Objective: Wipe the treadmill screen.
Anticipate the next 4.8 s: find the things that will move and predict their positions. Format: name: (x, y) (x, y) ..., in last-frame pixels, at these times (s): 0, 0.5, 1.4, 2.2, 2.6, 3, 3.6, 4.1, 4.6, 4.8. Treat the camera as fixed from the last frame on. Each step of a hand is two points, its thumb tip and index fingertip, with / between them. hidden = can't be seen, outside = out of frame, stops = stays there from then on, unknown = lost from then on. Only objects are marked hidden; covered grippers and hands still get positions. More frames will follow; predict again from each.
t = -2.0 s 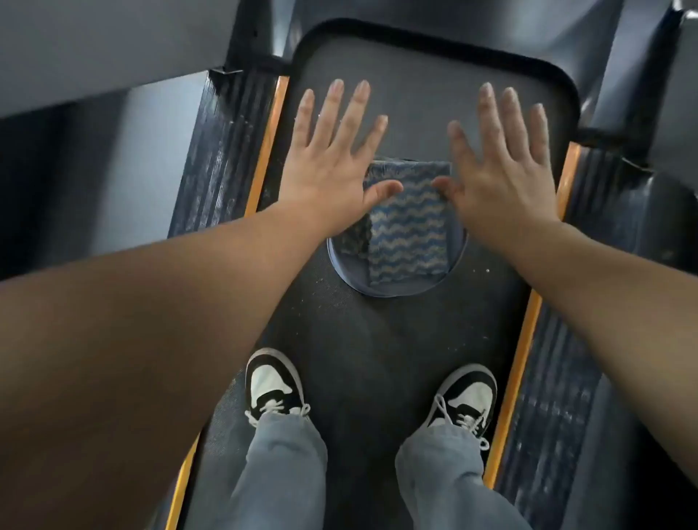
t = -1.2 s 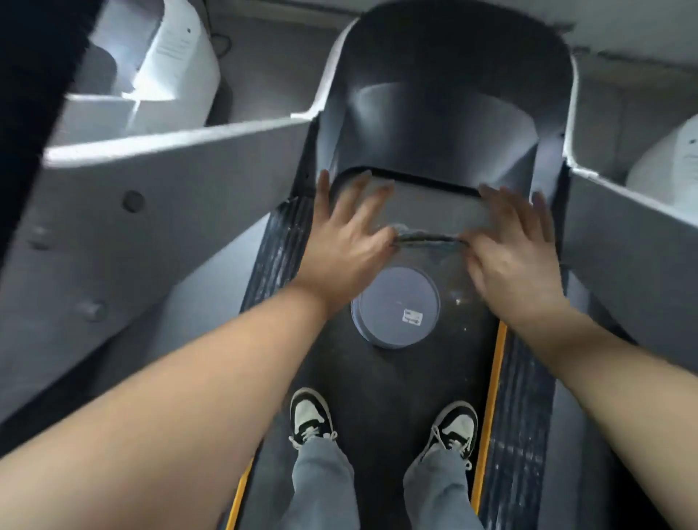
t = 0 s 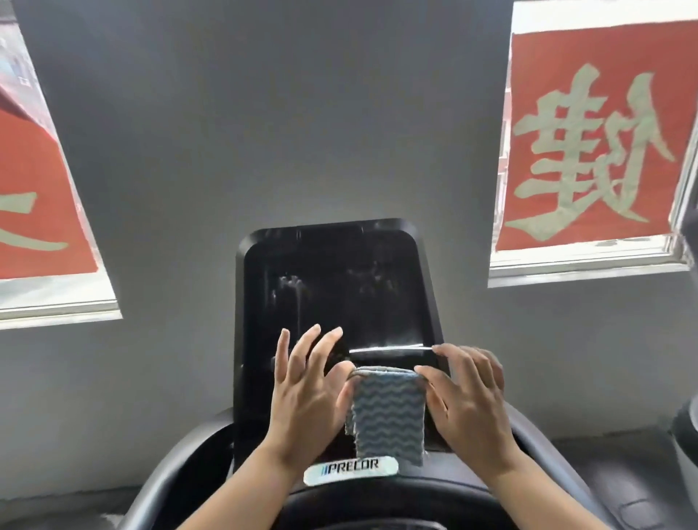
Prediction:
blue-grey zigzag rag: (388, 415) (407, 303) (394, 256) (392, 263) (388, 258) (392, 272) (393, 266) (398, 286) (406, 344) (398, 291)
left hand: (354, 369)/(343, 373) (381, 287)/(373, 290) (377, 242)/(368, 234) (364, 250)/(350, 223) (364, 249)/(352, 222) (366, 250)/(352, 221) (366, 256)/(352, 222) (363, 268)/(347, 238) (361, 337)/(346, 308) (355, 333)/(343, 306)
right hand: (427, 378)/(426, 367) (428, 289)/(428, 284) (386, 257)/(386, 242) (374, 275)/(385, 252) (368, 267)/(382, 245) (371, 286)/(388, 261) (373, 277)/(391, 253) (376, 299)/(393, 274) (384, 360)/(401, 329) (377, 301)/(394, 275)

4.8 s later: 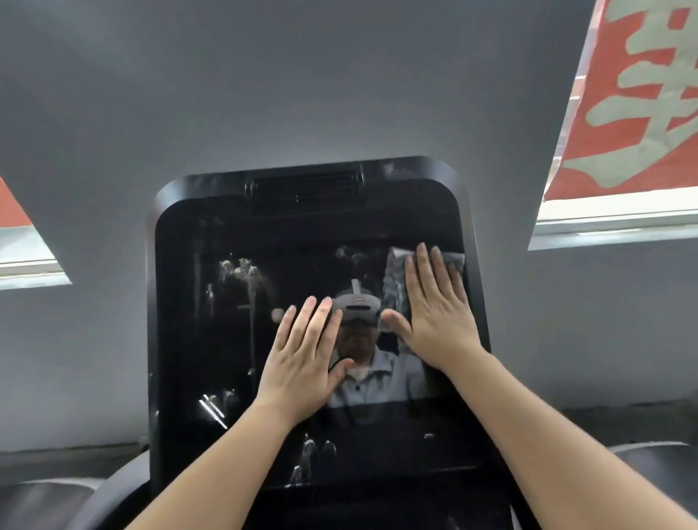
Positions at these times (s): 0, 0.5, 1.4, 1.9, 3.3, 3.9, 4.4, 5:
blue-grey zigzag rag: (424, 294) (426, 321) (398, 290) (373, 278) (396, 442) (362, 389) (321, 269) (309, 294)
left hand: (346, 356)/(329, 309) (346, 358)/(328, 310) (343, 356)/(329, 313) (329, 347)/(319, 316) (320, 354)/(320, 319) (297, 354)/(303, 324) (195, 323)/(172, 281) (211, 314)/(175, 270)
right hand: (385, 306)/(416, 257) (387, 337)/(416, 285) (357, 308)/(387, 258) (338, 293)/(364, 247) (361, 455)/(383, 402) (329, 400)/(356, 359) (283, 277)/(312, 228) (270, 307)/(304, 260)

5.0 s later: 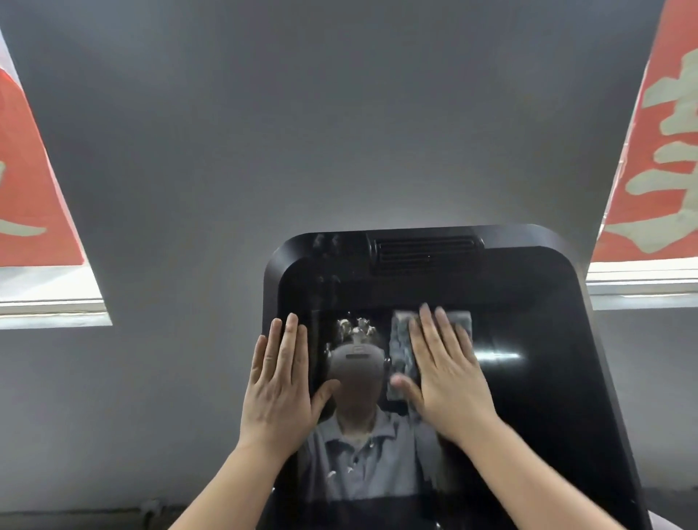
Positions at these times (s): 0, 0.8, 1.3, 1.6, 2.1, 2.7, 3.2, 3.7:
blue-grey zigzag rag: (431, 358) (436, 426) (430, 356) (450, 495) (385, 367) (369, 379) (380, 369) (395, 335)
left hand: (333, 376)/(295, 326) (324, 370)/(296, 325) stops
right hand: (392, 371)/(419, 322) (393, 452)/(424, 386) (392, 365)/(421, 311) (403, 525)/(434, 450) (341, 386)/(374, 331) (331, 395)/(358, 345) (348, 378)/(369, 332) (359, 340)/(389, 295)

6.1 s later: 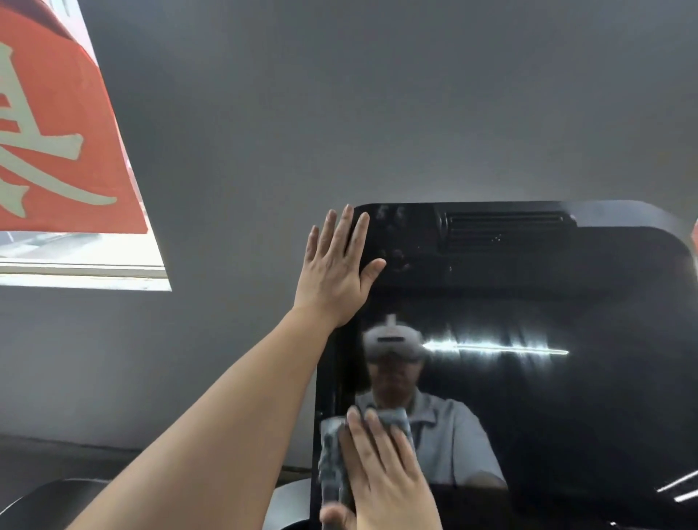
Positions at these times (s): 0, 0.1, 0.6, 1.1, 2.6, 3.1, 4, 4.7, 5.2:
blue-grey zigzag rag: (365, 466) (368, 397) (372, 290) (369, 260) (669, 308) outside outside outside outside
left hand: (380, 258)/(359, 215) (379, 256)/(361, 212) (361, 293)/(330, 235) (385, 355)/(346, 281) (419, 298)/(385, 237) (411, 295)/(384, 236) (404, 353)/(373, 292) (394, 352)/(364, 297) (395, 352)/(368, 297)
right hand: (322, 477)/(337, 427) (327, 417)/(358, 360) (346, 294)/(353, 246) (341, 280)/(356, 228) (632, 312)/(670, 258) outside outside/(531, 515) outside/(600, 527) outside/(462, 498)

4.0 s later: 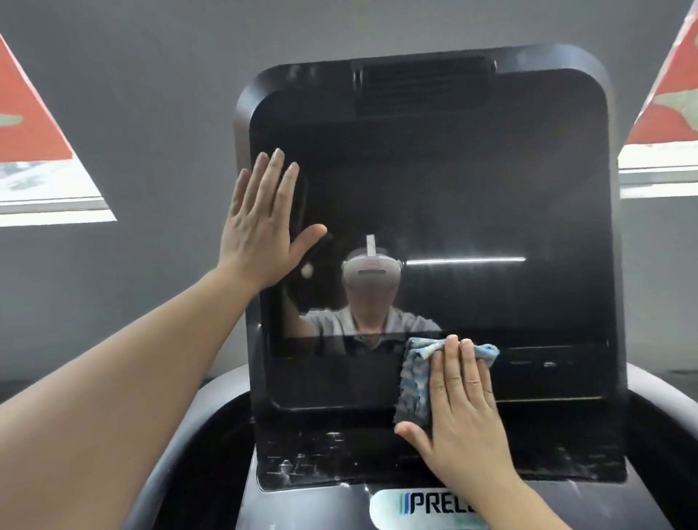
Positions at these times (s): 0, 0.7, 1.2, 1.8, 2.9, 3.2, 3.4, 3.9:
blue-grey zigzag rag: (442, 388) (495, 392) (394, 384) (378, 417) (264, 263) (253, 150) (253, 192) (260, 285)
left hand: (320, 219)/(287, 162) (312, 220)/(278, 168) (313, 221)/(282, 167) (316, 223)/(286, 173) (219, 248)/(193, 196) (236, 301)/(192, 242) (250, 331)/(210, 279) (310, 427)/(250, 376)
right hand: (397, 415)/(442, 352) (463, 419)/(498, 353) (350, 425)/(384, 347) (343, 468)/(370, 386) (240, 281)/(250, 229) (220, 154)/(237, 100) (224, 201)/(238, 148) (238, 303)/(234, 254)

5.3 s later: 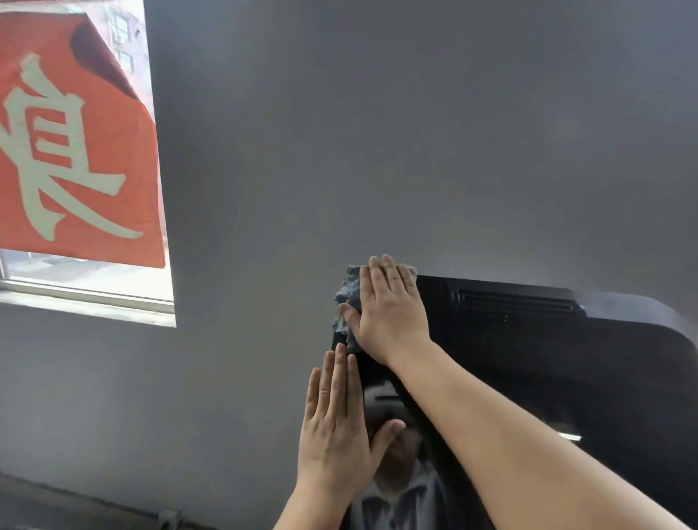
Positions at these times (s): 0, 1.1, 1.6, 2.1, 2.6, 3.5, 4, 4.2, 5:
blue-grey zigzag rag: (374, 306) (431, 316) (492, 322) (537, 323) (530, 320) (619, 326) (637, 325) (636, 328) (688, 407)
left hand: (397, 415)/(344, 359) (397, 416)/(345, 361) (399, 416)/(345, 363) (400, 414)/(346, 360) (404, 412)/(344, 361) (411, 409)/(348, 363) (412, 409)/(362, 355) (397, 413)/(347, 361) (625, 324)/(591, 260)
right hand: (343, 300)/(368, 261) (451, 311)/(444, 293) (486, 314)/(494, 292) (513, 307)/(531, 284) (505, 304)/(522, 281) (605, 297)/(590, 275) (612, 299)/(607, 269) (613, 304)/(610, 271) (666, 405)/outside

